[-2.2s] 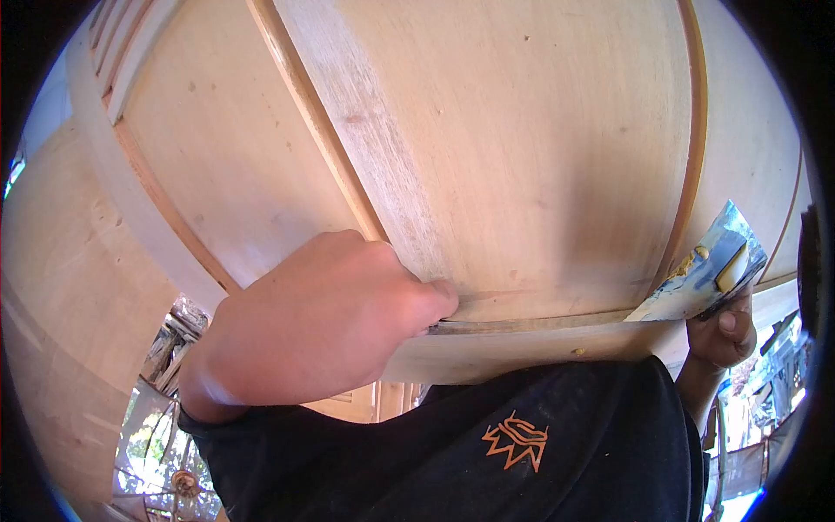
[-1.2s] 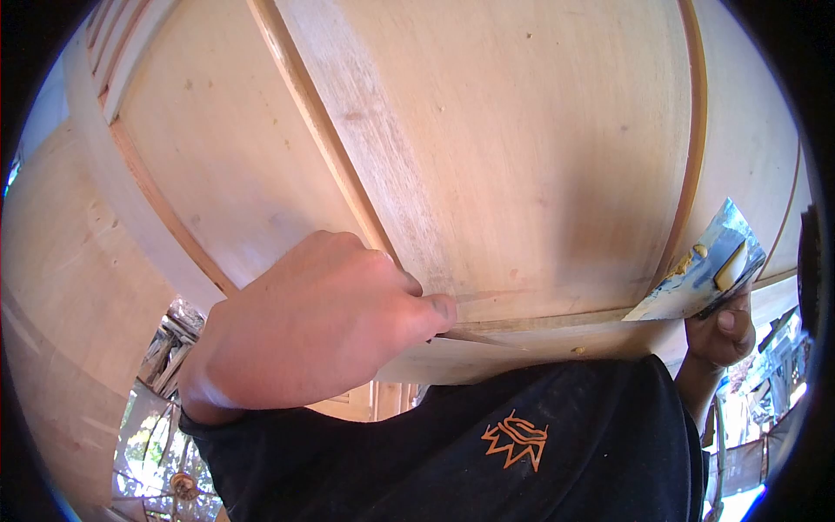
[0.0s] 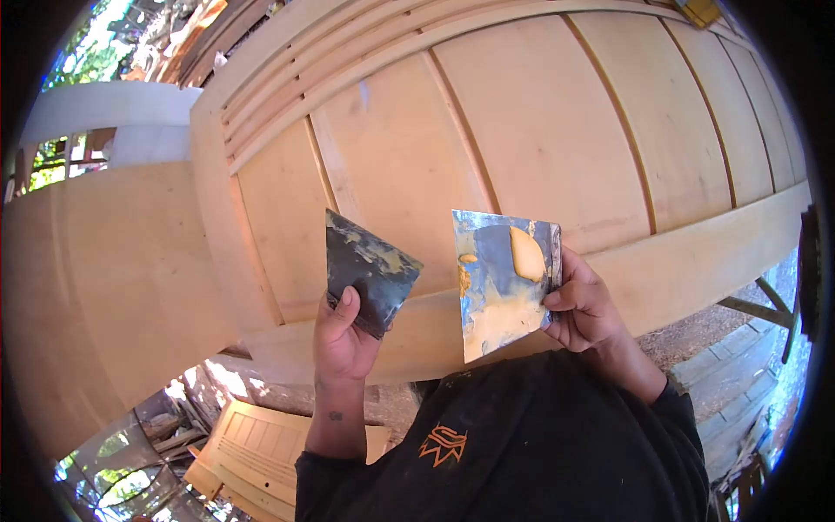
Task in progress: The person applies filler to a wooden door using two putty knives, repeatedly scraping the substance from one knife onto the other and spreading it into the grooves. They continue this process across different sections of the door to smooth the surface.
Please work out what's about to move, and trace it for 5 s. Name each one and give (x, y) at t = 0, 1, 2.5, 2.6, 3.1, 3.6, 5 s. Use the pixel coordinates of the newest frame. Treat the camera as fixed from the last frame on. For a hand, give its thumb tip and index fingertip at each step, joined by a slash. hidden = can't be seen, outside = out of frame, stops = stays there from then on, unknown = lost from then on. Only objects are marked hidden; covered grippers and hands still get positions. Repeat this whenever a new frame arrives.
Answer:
small dark putty scraper: (367, 271) (435, 339) (417, 323) (409, 333) (322, 307) (386, 266) (476, 248)
wide putty knife with yellow filler: (505, 278) (580, 269) (546, 257) (560, 244) (647, 255) (642, 248) (564, 253)
left hand: (345, 285)/(359, 263) (430, 370)/(450, 333) (418, 348)/(433, 310) (416, 359)/(428, 324) (306, 313)/(302, 299) (372, 281)/(383, 249) (458, 290)/(510, 254)
right hand: (554, 307)/(518, 246) (606, 292)/(594, 249) (575, 276)/(555, 233) (589, 262)/(572, 218) (650, 260)/(649, 218) (649, 249)/(646, 211) (591, 275)/(577, 236)

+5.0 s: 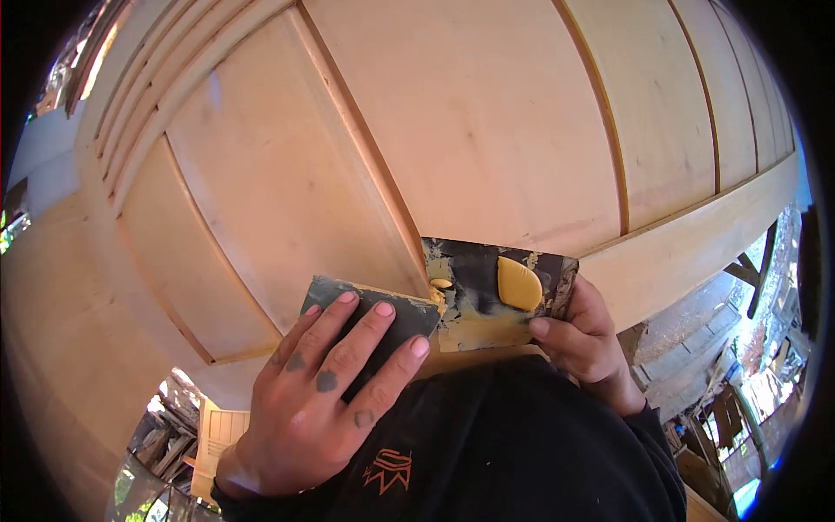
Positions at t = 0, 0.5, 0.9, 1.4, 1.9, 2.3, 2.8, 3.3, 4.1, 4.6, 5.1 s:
small dark putty scraper: (367, 331) (396, 349) (388, 332) (390, 325) (403, 320) (397, 327) (412, 267) (407, 276) (378, 328) (394, 325) (359, 277)
wide putty knife with yellow filler: (497, 294) (522, 257) (536, 207) (534, 207) (548, 201) (549, 196) (515, 233) (500, 238) (511, 225) (514, 221) (518, 222)
left hand: (354, 385)/(412, 345) (383, 397)/(437, 351) (391, 378)/(423, 313) (408, 368)/(430, 312) (377, 355)/(428, 315) (371, 344)/(424, 310) (422, 314)/(459, 262) (408, 320)/(455, 278) (392, 360)/(414, 320) (381, 343)/(407, 320) (350, 309)/(363, 275)
right hand: (533, 325)/(515, 267) (555, 293)/(542, 229) (572, 240)/(559, 188) (577, 246)/(565, 191) (591, 246)/(582, 191) (593, 240)/(582, 187) (550, 263)/(525, 213) (538, 263)/(511, 214) (552, 257)/(527, 208) (554, 257)/(530, 205) (561, 256)/(536, 204)

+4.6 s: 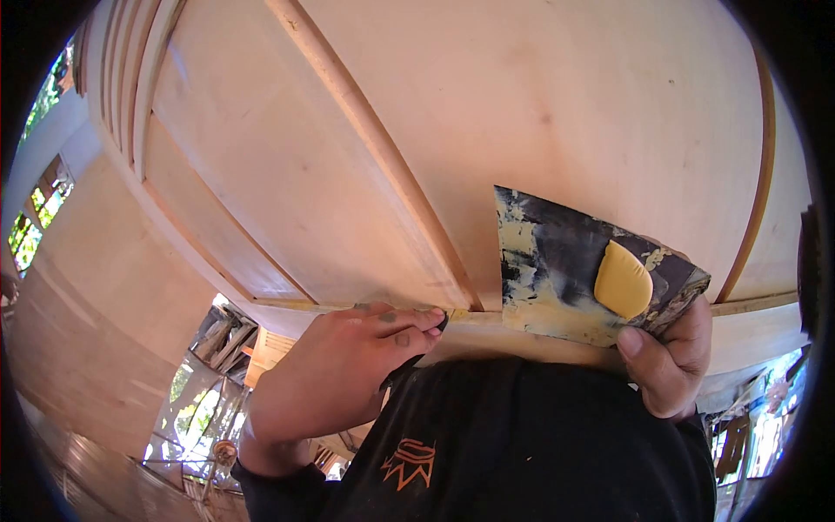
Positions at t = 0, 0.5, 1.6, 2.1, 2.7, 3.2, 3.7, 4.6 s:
small dark putty scraper: (411, 342) (350, 327) (420, 381) (406, 346) (415, 346) (429, 354) (414, 342) (433, 293)
wide putty knife with yellow filler: (591, 269) (597, 271) (604, 298) (618, 277) (615, 282) (625, 276) (612, 273) (635, 265)
left hand: (393, 359)/(426, 341) (338, 364)/(352, 332) (382, 414)/(435, 407) (402, 382)/(443, 345) (418, 379)/(462, 340) (403, 372)/(457, 344) (365, 372)/(413, 342) (401, 300)/(436, 285)
right hand: (621, 352)/(623, 248) (633, 343)/(631, 251) (625, 366)/(632, 231) (636, 363)/(652, 231) (636, 369)/(657, 244) (644, 363)/(664, 237) (638, 363)/(643, 232) (661, 359)/(671, 232)

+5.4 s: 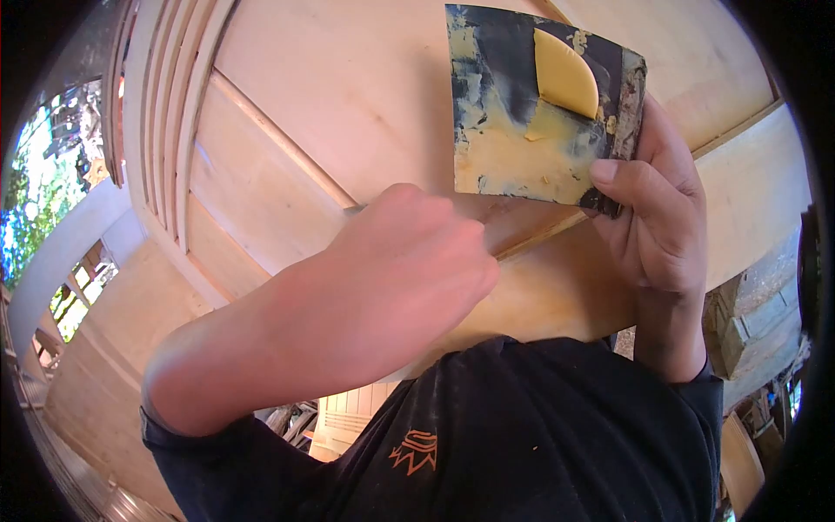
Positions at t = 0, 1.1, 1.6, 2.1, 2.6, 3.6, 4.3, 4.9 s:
small dark putty scraper: (355, 211) (371, 220) (302, 294) (298, 355) (267, 378) (342, 314) (349, 314) (359, 324)
wide putty knife with yellow filler: (545, 112) (543, 97) (501, 141) (337, 311) (359, 332) (434, 148) (427, 145) (438, 146)
left hand: (440, 298)/(439, 290) (436, 304)/(429, 298) (284, 317)/(297, 293) (349, 377)/(321, 400) (290, 394)/(269, 388) (362, 349)/(367, 307) (365, 347)/(378, 307) (368, 365)/(383, 313)
right hand: (605, 168)/(567, 71) (605, 152)/(579, 69) (563, 189)/(532, 90) (392, 380)/(348, 248) (413, 391)/(359, 278) (471, 194)/(468, 114) (457, 183)/(465, 101) (483, 192)/(478, 107)

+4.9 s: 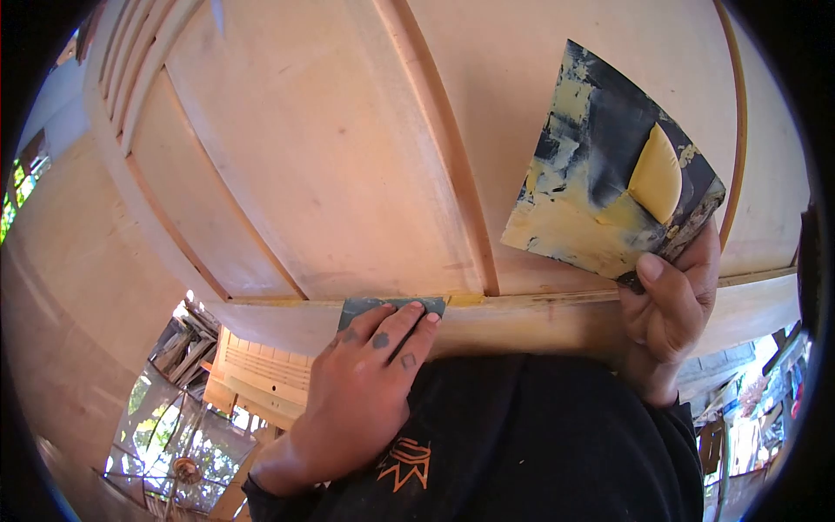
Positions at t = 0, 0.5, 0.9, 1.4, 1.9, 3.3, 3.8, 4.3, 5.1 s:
small dark putty scraper: (390, 324) (406, 333) (373, 308) (496, 301) (500, 341) (397, 335) (369, 315) (385, 333) (551, 292)
wide putty knife with yellow filler: (608, 172) (613, 172) (586, 204) (568, 218) (588, 226) (586, 186) (591, 189) (613, 178) (608, 233)
left hand: (393, 377)/(433, 319) (365, 360)/(427, 321) (356, 360)/(420, 321) (474, 379)/(574, 331) (437, 391)/(533, 349) (363, 356)/(417, 320) (367, 356)/(402, 313) (350, 350)/(410, 318) (497, 356)/(608, 309)
right hand: (653, 261)/(662, 168) (656, 263)/(655, 163) (632, 280)/(620, 169) (603, 316)/(589, 178) (614, 313)/(619, 161) (636, 278)/(615, 151) (638, 279)/(618, 158) (652, 270)/(639, 156) (624, 324)/(638, 181)

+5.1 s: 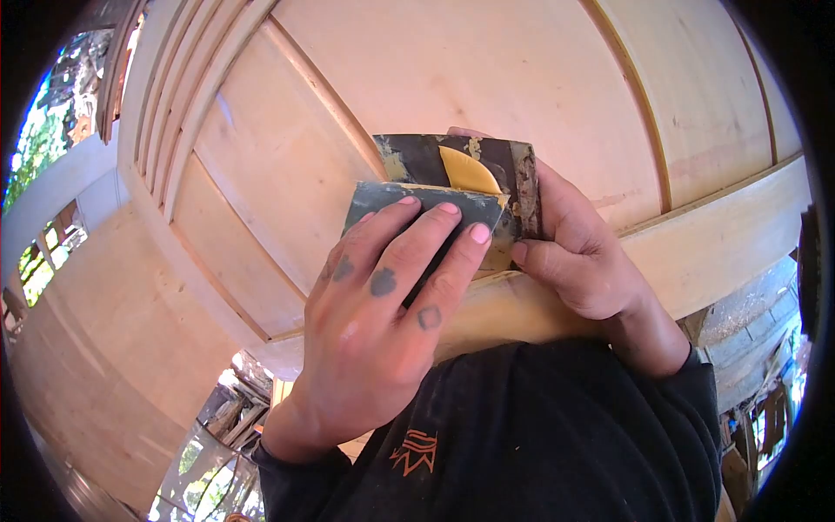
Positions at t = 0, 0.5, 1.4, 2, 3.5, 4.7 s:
small dark putty scraper: (420, 232) (380, 306) (356, 329) (348, 327) (382, 274) (350, 280)
wide putty knife with yellow filler: (462, 185) (455, 190) (461, 174) (470, 163) (494, 152) (522, 142)
left hand: (405, 288)/(471, 234) (364, 344)/(402, 309) (358, 356)/(381, 316) (327, 341)/(363, 311) (413, 334)/(433, 300) (373, 339)/(370, 326)
right hand: (527, 256)/(467, 142) (520, 241)/(471, 119) (509, 218)/(490, 128) (530, 205)/(497, 118) (552, 206)/(512, 96) (578, 192)/(554, 103)

